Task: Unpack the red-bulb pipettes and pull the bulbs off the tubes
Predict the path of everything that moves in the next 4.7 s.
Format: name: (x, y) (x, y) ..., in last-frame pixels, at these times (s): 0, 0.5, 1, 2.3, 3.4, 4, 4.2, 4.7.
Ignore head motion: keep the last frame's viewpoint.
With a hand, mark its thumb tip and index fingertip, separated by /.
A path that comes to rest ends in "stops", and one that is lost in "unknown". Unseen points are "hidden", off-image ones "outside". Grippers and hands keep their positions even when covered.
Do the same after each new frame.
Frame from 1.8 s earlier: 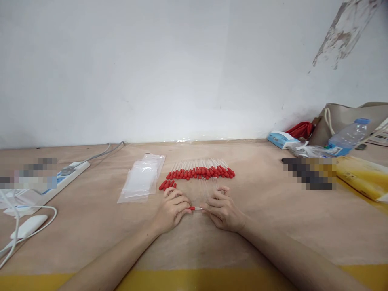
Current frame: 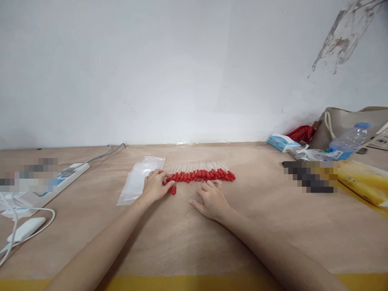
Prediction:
red rubber bulb: (169, 178) (169, 177) (177, 182) (192, 213) (156, 182) stops
clear glass tube: (174, 169) (174, 169) (193, 177) (203, 213) (198, 183) hidden hidden hidden
red rubber bulb: hidden hidden hidden (170, 178) (170, 178) (170, 178) (169, 178) (186, 194)
clear glass tube: hidden hidden hidden (175, 169) (175, 169) (175, 169) (174, 168) (201, 194)
left hand: (173, 181)/(170, 177) (174, 178)/(173, 178) (171, 184)/(174, 183) (189, 211)/(187, 217) (156, 183)/(157, 183) (172, 175)/(166, 179) (173, 176)/(167, 180) (183, 195)/(182, 196)
right hand: (191, 201)/(198, 196) (212, 193)/(214, 197) (214, 195)/(212, 180) (204, 213)/(203, 214) (202, 187)/(200, 189) (189, 199)/(194, 195) (191, 194)/(196, 192) (208, 199)/(207, 183)

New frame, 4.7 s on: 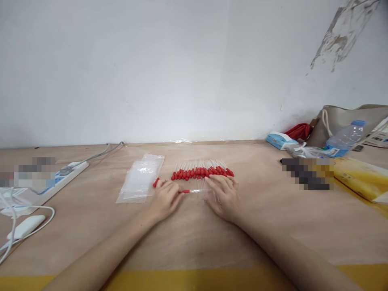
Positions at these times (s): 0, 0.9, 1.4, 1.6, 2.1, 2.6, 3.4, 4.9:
red rubber bulb: (185, 192) (191, 205) (183, 200) (161, 173) (160, 178) (157, 181) hidden (156, 182)
clear glass tube: (199, 191) (202, 206) (207, 203) (216, 185) (196, 182) hidden hidden hidden
red rubber bulb: (173, 175) (173, 175) (173, 175) (173, 175) (173, 175) (173, 175) (174, 173) (189, 206)
clear glass tube: (177, 166) (177, 166) (177, 166) (177, 166) (177, 166) (177, 166) (179, 165) (199, 206)
left hand: (182, 193)/(181, 193) (192, 205)/(190, 206) (184, 200)/(186, 200) (159, 178)/(162, 174) (160, 180)/(160, 180) (158, 178)/(158, 178) (178, 170)/(176, 174) (189, 204)/(188, 207)
right hand: (207, 196)/(206, 180) (201, 206)/(203, 208) (211, 201)/(211, 203) (220, 186)/(217, 186) (197, 184)/(197, 187) (187, 195)/(193, 193) (213, 187)/(214, 192) (203, 205)/(197, 204)

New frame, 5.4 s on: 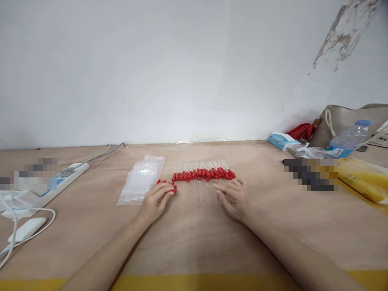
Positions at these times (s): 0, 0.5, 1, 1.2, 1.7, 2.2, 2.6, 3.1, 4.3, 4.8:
red rubber bulb: (173, 188) (158, 177) (159, 182) hidden hidden hidden hidden hidden hidden hidden
clear glass tube: (212, 185) (196, 184) hidden hidden hidden hidden hidden hidden hidden hidden
red rubber bulb: (175, 177) (175, 177) (175, 177) (175, 177) (177, 177) (190, 191) (194, 201) (196, 210) (160, 176) hidden
clear glass tube: (178, 167) (178, 167) (178, 167) (178, 167) (180, 168) (204, 188) (208, 201) (206, 210) (208, 185) hidden
left hand: (171, 192)/(176, 191) (158, 179)/(156, 177) (160, 180)/(159, 180) (163, 179)/(161, 179) (182, 178)/(186, 175) (183, 195)/(188, 191) (194, 209)/(198, 195) (194, 208)/(195, 213) (159, 178)/(156, 173) (170, 175)/(166, 176)
right hand: (219, 193)/(213, 188) (198, 186)/(197, 188) (186, 201)/(194, 194) (185, 199)/(194, 193) (214, 194)/(215, 198) (209, 198)/(208, 180) (206, 202)/(204, 201) (207, 210)/(203, 209) (216, 188)/(212, 189) (203, 200)/(208, 193)

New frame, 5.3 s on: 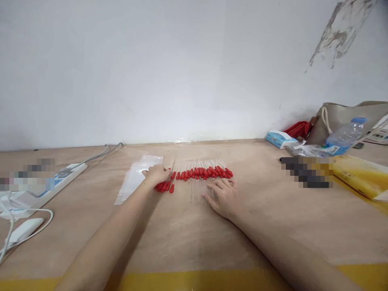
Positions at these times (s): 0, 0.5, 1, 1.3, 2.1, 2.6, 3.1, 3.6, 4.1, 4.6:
red rubber bulb: (169, 173) (189, 198) (192, 203) (192, 205) (151, 172) (151, 181) hidden hidden hidden hidden
clear glass tube: (173, 163) (201, 198) (202, 204) (201, 205) (208, 181) hidden hidden hidden hidden hidden
red rubber bulb: (173, 175) (173, 175) (173, 175) (173, 175) (173, 175) (173, 175) (167, 174) (179, 184) (188, 200) (190, 205)
clear glass tube: (178, 167) (178, 167) (178, 167) (178, 167) (178, 167) (178, 167) (175, 167) (194, 176) (202, 199) (201, 205)
left hand: (169, 169)/(166, 175) (187, 200)/(185, 203) (193, 204)/(192, 204) (192, 204)/(191, 207) (151, 176)/(153, 169) (150, 178)/(151, 179) (173, 172)/(167, 177) (178, 184)/(177, 184) (192, 202)/(192, 197) (190, 203)/(188, 206)
right hand: (205, 194)/(207, 187) (202, 202)/(198, 189) (202, 204)/(200, 204) (204, 205)/(201, 205) (216, 186)/(208, 183) (208, 195)/(204, 191) (208, 195)/(207, 193) (211, 192)/(211, 177) (203, 201)/(199, 197) (206, 204)/(201, 203)

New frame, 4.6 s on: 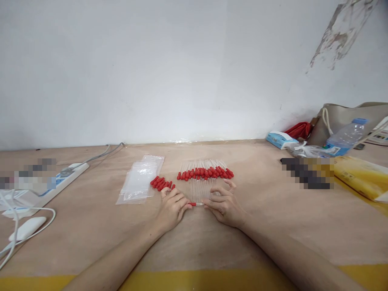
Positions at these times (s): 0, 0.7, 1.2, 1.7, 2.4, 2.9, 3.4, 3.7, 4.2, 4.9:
red rubber bulb: (192, 205) (182, 197) (159, 175) hidden hidden hidden hidden hidden hidden hidden
clear glass tube: (202, 205) (209, 196) (213, 187) hidden hidden hidden hidden hidden hidden hidden
red rubber bulb: (179, 175) (179, 175) (179, 175) (179, 175) (177, 172) (185, 196) (191, 205) (191, 208) (163, 177) (152, 178)
clear glass tube: (182, 166) (182, 166) (182, 166) (182, 166) (181, 164) (199, 197) (201, 205) (201, 209) (207, 182) hidden
left hand: (191, 203)/(189, 206) (181, 198)/(184, 201) (158, 180)/(157, 175) (163, 179)/(163, 179) (178, 170)/(174, 172) (185, 198)/(186, 196) (190, 205)/(191, 205) (190, 208)/(190, 211) (161, 182)/(165, 176) (154, 176)/(154, 175)
right hand: (207, 204)/(202, 203) (217, 198)/(210, 197) (219, 187)/(216, 190) (210, 197)/(213, 193) (224, 183)/(222, 186) (210, 197)/(208, 182) (202, 206)/(200, 206) (204, 209)/(199, 208) (215, 188)/(208, 183) (203, 198)/(206, 192)

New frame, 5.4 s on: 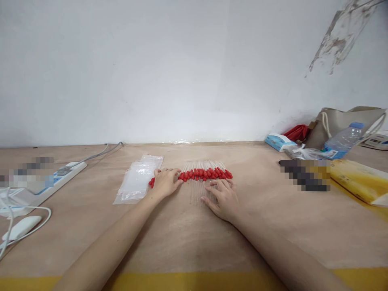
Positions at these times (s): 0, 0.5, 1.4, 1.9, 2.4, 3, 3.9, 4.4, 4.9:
red rubber bulb: (181, 176) (175, 166) (191, 203) (181, 202) (147, 174) (149, 181) hidden hidden hidden
clear glass tube: (186, 167) (186, 162) (200, 204) (207, 203) (215, 186) hidden hidden hidden hidden
red-bulb glass pipette: hidden (181, 173) (181, 173) (181, 173) (181, 173) (181, 173) (181, 171) (181, 170) (187, 188)
clear glass tube: hidden hidden (239, 196) (255, 199) (255, 199) (255, 199) hidden hidden hidden
clear glass tube: hidden hidden (234, 194) (247, 196) (247, 196) (247, 196) hidden hidden hidden
left hand: (182, 179)/(182, 173) (174, 168)/(176, 167) (190, 205)/(192, 203) (181, 202)/(183, 205) (149, 175)/(148, 168) (150, 176)/(152, 180) (181, 172)/(182, 172) (182, 174)/(180, 170) (179, 193)/(183, 189)
right hand: (204, 197)/(206, 189) (211, 189)/(211, 184) (201, 204)/(197, 203) (210, 201)/(203, 202) (218, 186)/(214, 185) (229, 184)/(236, 172) (217, 187)/(216, 177) (226, 194)/(222, 195) (224, 186)/(220, 184)

